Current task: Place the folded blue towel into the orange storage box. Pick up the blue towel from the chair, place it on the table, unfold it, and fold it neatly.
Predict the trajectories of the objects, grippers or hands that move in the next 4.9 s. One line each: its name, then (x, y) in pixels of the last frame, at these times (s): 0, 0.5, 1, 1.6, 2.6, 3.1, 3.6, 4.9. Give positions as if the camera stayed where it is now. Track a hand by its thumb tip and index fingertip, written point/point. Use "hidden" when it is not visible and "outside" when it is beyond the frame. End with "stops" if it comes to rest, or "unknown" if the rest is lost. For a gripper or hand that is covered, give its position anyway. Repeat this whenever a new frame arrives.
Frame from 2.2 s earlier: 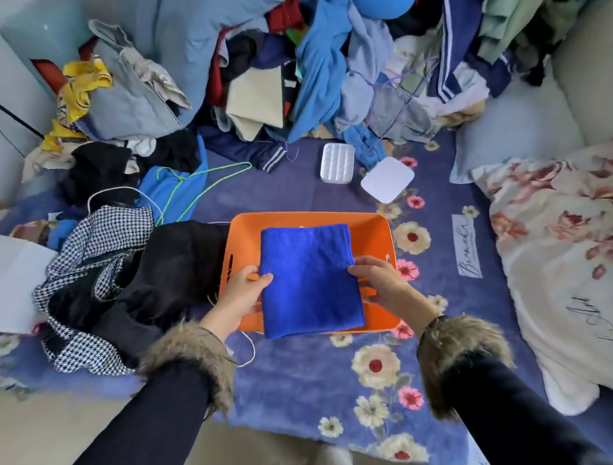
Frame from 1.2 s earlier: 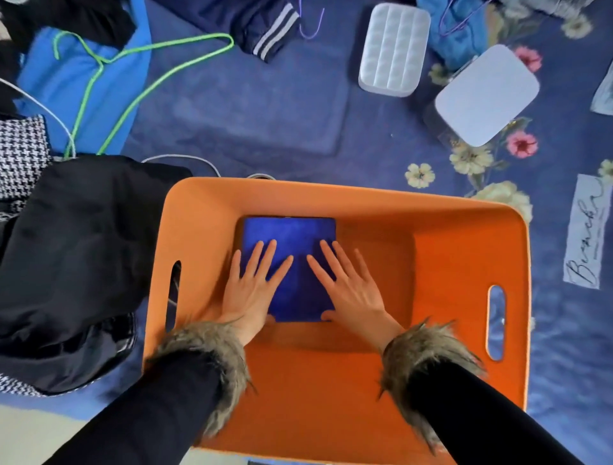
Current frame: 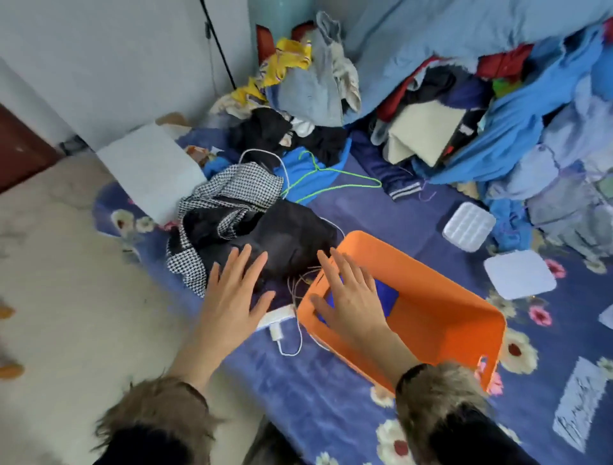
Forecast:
left hand: (273, 293)/(261, 262) outside outside outside outside outside outside unknown
right hand: (309, 291)/(321, 248) outside outside outside outside outside outside unknown

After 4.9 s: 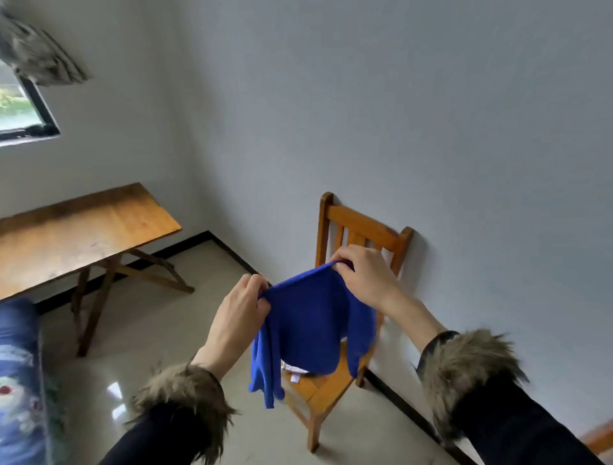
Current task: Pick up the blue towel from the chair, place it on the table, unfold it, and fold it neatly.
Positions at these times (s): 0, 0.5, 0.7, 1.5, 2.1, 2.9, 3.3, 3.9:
blue towel: (308, 321) (134, 332) (110, 311) (82, 227) (91, 216) (106, 236) (107, 240) (91, 242)
left hand: (259, 297)/(267, 293) (48, 302)/(58, 298) (24, 280)/(31, 277) (20, 203)/(15, 206) (37, 191)/(36, 195) (55, 241)/(47, 244) (56, 248)/(53, 252) (1, 243)/outside
right hand: (337, 259)/(327, 264) (167, 225)/(160, 232) (137, 211)/(131, 216) (104, 174)/(103, 175) (104, 172)/(107, 175) (94, 226)/(96, 221) (88, 238)/(92, 225) (88, 238)/(93, 226)

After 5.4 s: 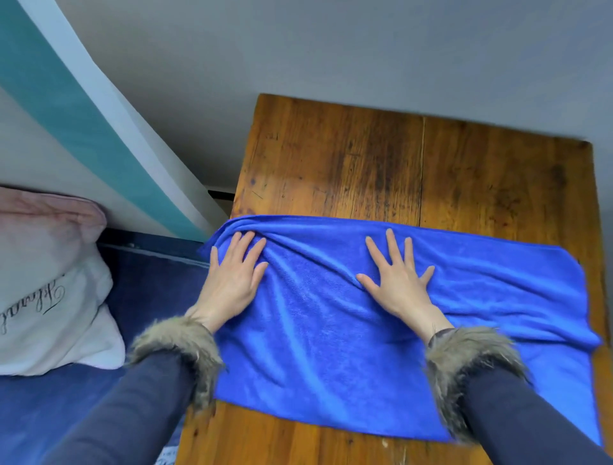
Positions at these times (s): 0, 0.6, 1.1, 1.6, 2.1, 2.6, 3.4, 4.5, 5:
blue towel: (383, 324) (386, 323) (389, 322) (394, 343) (423, 347) (433, 331) (426, 329) (397, 319) (430, 325)
left hand: (263, 261)/(261, 235) (308, 348)/(286, 293) (375, 360)/(355, 307) (450, 440)/(445, 371) (470, 312)/(461, 270) (487, 284)/(484, 249) (302, 276)/(293, 245) (210, 222)/(206, 221) (350, 237)/(347, 231)
right hand: (357, 273)/(368, 237) (363, 357)/(390, 309) (445, 358)/(461, 318) (520, 412)/(560, 354) (525, 300)/(541, 265) (539, 282)/(561, 247) (365, 304)/(378, 262) (292, 315)/(321, 261) (402, 263)/(388, 263)

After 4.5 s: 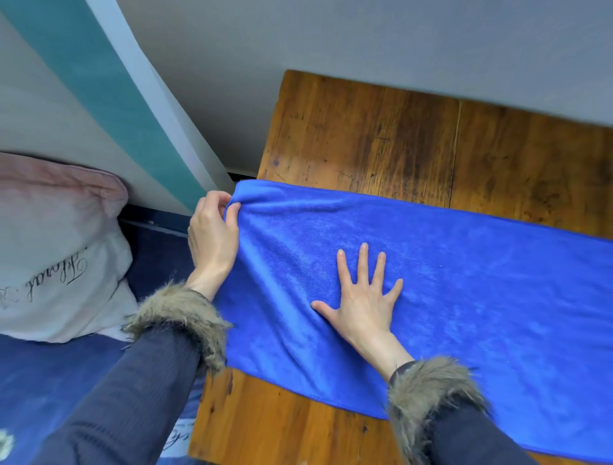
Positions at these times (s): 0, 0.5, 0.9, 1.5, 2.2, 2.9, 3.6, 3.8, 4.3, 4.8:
blue towel: (421, 312) (461, 320) (490, 327) (481, 328) (504, 332) (515, 341) (475, 370) (478, 377) (524, 388) (495, 343)
left hand: (233, 202)/(228, 200) (380, 223)/(377, 217) (416, 297)/(421, 276) (365, 302)/(358, 289) (459, 321)/(470, 309) (482, 280)/(491, 272) (414, 363)/(416, 346) (422, 359)/(414, 342) (467, 266)/(473, 266) (439, 216)/(434, 214)
right hand: (311, 300)/(343, 248) (431, 254)/(415, 253) (484, 310)/(472, 314) (451, 353)/(449, 365) (517, 383)/(524, 374) (591, 429)/(591, 438) (569, 346)/(560, 325) (576, 345)/(568, 342) outside outside

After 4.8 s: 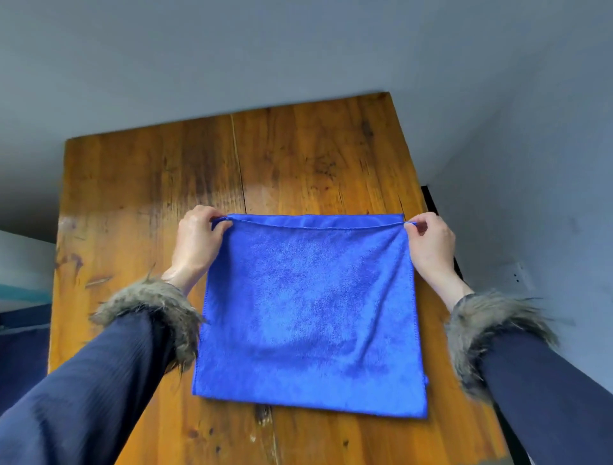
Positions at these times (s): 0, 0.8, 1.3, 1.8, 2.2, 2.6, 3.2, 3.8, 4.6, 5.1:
blue towel: (314, 312) (311, 313) (289, 286) (225, 291) (203, 298) (121, 270) (131, 282) (112, 102) (259, 364) (266, 315)
left hand: (226, 220)/(224, 220) (226, 229)/(228, 229) (138, 225)/(132, 223) outside outside outside outside outside (126, 395)/(126, 403) (150, 279)/(152, 279)
right hand: (411, 223)/(408, 223) (402, 221)/(400, 223) (451, 187)/(452, 192) (517, 140)/(547, 140) (549, 102)/(589, 89) (529, 81)/(566, 64) (520, 12)/(482, 7) outside (413, 347)/(403, 354) (381, 251)/(377, 251)

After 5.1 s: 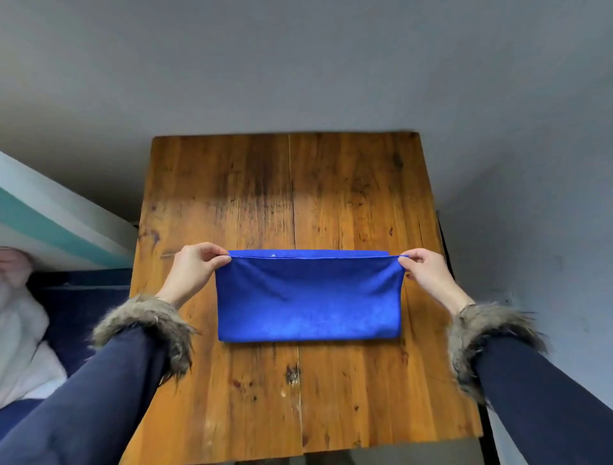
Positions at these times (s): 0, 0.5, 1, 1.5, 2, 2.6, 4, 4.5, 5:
blue towel: (309, 295) (309, 292) (308, 291) (307, 292) (310, 290) (314, 289) (346, 289) (358, 283) (356, 286)
left hand: (229, 256)/(229, 257) (237, 249)/(234, 252) (307, 288)/(307, 266) (250, 288)/(245, 265) (250, 267)/(243, 243) (228, 291)/(215, 290) (332, 271)/(331, 260) (390, 280)/(386, 269) (340, 289)/(334, 264)
right hand: (401, 259)/(398, 259) (385, 249)/(382, 250) (318, 285)/(321, 265) (357, 280)/(366, 257) (345, 266)/(357, 245) (292, 305)/(297, 280) (387, 298)/(377, 291) (404, 303)/(390, 302) (384, 284)/(389, 282)

